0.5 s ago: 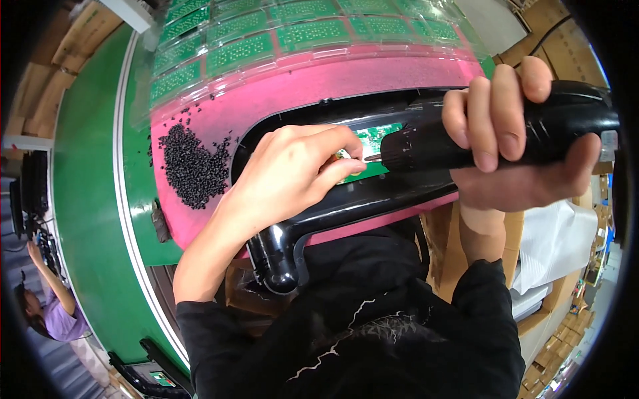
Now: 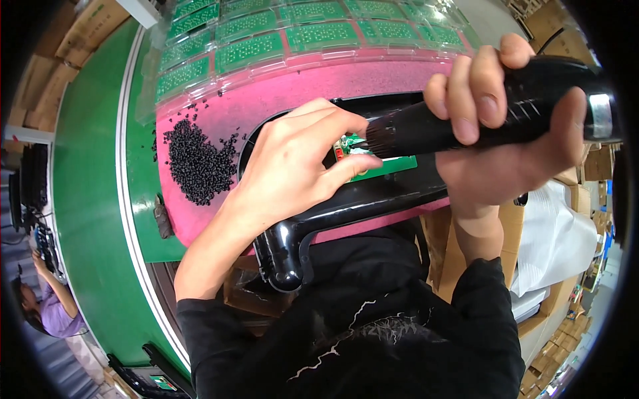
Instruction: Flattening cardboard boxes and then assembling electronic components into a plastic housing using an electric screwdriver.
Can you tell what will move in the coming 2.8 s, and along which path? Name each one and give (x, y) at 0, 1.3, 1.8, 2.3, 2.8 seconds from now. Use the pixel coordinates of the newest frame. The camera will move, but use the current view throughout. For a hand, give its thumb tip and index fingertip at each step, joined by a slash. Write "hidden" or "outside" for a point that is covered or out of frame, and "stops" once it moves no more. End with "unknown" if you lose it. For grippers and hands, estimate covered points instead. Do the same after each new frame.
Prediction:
black electric screwdriver: (489, 112) (433, 74) (506, 123) (478, 133) (447, 145)
left hand: (353, 150)/(354, 134) (331, 134)/(322, 125) (362, 155)/(359, 140) (336, 107)/(336, 108) (338, 118)/(333, 115)
right hand: (590, 121)/(511, 52) (410, 76)/(369, 57) (601, 141)/(536, 69) (543, 145)/(441, 92) (515, 161)/(425, 108)

